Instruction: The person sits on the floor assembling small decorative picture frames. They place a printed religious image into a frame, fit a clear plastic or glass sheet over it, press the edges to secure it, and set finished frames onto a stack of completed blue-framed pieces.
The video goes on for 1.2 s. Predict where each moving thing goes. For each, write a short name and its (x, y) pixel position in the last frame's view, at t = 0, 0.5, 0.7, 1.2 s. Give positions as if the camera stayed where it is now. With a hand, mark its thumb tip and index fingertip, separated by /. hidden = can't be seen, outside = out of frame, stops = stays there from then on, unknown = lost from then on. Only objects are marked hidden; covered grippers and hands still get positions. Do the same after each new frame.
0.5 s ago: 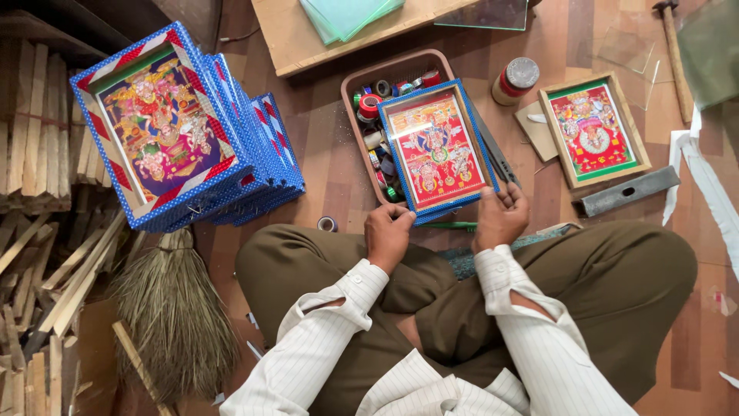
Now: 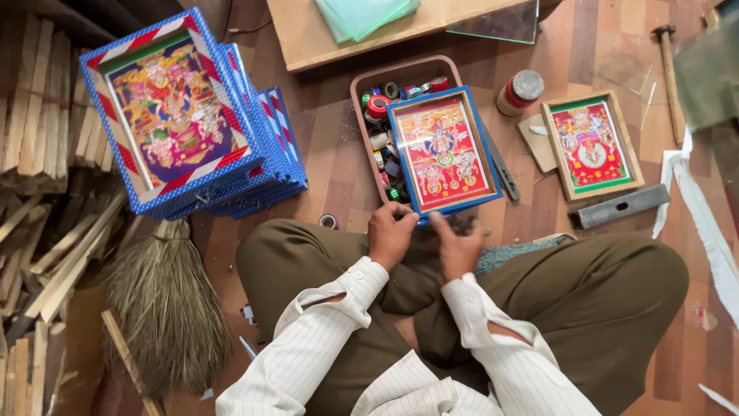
left hand: (414, 214)/(409, 211) (414, 223)/(422, 197) stops
right hand: (440, 213)/(464, 211) (427, 218)/(435, 174) stops

